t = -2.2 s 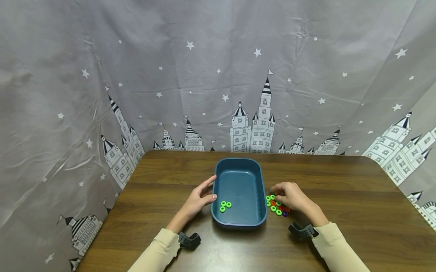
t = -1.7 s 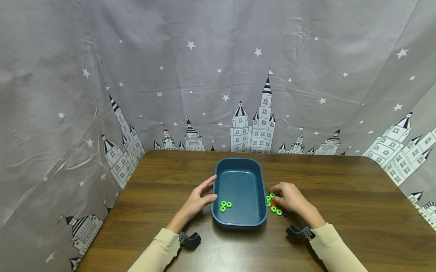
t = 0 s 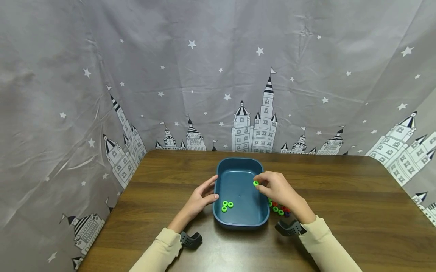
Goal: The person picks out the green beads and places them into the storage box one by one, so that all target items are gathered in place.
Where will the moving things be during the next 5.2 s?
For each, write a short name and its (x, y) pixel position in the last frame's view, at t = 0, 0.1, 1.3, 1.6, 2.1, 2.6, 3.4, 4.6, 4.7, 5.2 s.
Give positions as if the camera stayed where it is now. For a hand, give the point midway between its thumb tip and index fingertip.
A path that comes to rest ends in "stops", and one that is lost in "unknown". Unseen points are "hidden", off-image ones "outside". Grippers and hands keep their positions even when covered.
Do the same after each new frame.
green ring bead: (256, 184) (251, 185) (232, 198) (234, 201) (236, 204) (235, 205) stops
right hand: (246, 183) (242, 184) (223, 198) (225, 201) (227, 205) (230, 205) (227, 207) (226, 208) (226, 207) (228, 193)

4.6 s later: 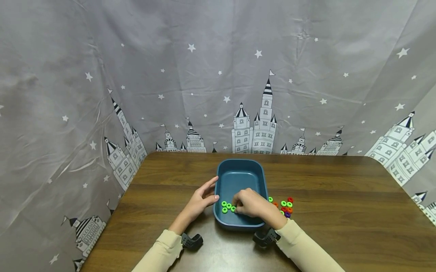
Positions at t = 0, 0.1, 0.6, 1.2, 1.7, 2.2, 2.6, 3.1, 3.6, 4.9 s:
green ring bead: (290, 205) (290, 205) (290, 205) (290, 205) (290, 205) (290, 205) (289, 204) (289, 205) (290, 206) (288, 196)
right hand: (226, 209) (227, 208) (229, 194) (261, 186) (275, 195) (280, 203) (279, 203) (281, 206) (281, 207) (280, 196)

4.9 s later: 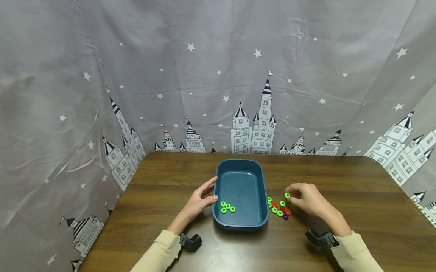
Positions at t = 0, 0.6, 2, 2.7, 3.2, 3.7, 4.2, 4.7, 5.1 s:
green ring bead: (287, 196) (266, 185) (234, 196) (234, 202) stops
right hand: (279, 196) (258, 186) (225, 196) (226, 202) (227, 203) (227, 204) (227, 204) (225, 194) (244, 181)

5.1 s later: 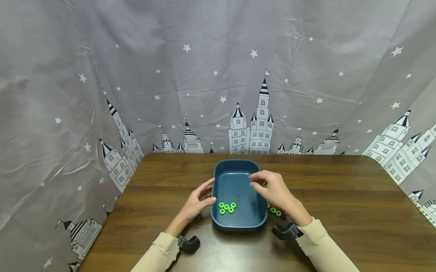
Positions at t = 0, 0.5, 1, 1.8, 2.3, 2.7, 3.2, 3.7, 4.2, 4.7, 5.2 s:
green ring bead: (281, 203) (281, 203) (281, 203) (281, 203) (281, 202) (281, 202) (281, 201) (282, 200) (280, 188) (267, 182) (250, 182)
right hand: (241, 182) (271, 191) (274, 197) (273, 201) (272, 201) (271, 202) (272, 202) (272, 201) (271, 189) (258, 183) (241, 182)

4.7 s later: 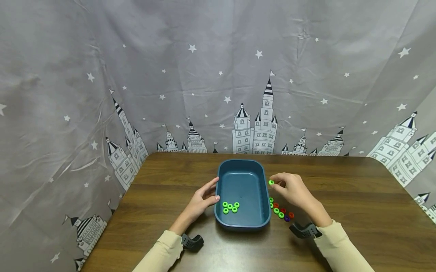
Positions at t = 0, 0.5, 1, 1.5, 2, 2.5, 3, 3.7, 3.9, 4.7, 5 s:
green ring bead: (271, 182) (254, 182) (241, 185) (236, 193) (237, 196) (238, 198) (239, 201) stops
right hand: (262, 183) (244, 182) (232, 186) (227, 193) (227, 197) (229, 199) (232, 202) (230, 204) (230, 204) (234, 187) (248, 182)

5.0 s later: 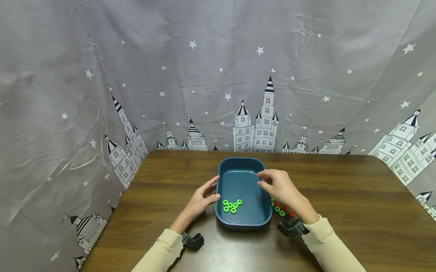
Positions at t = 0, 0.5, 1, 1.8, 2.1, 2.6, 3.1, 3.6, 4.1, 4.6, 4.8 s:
green ring bead: (272, 199) (272, 199) (272, 199) (272, 198) (272, 198) (273, 198) (273, 193) (274, 186) (269, 178) (256, 178) (252, 179)
right hand: (249, 180) (264, 186) (265, 193) (263, 196) (262, 197) (263, 197) (264, 193) (266, 187) (260, 178) (248, 178) (243, 179)

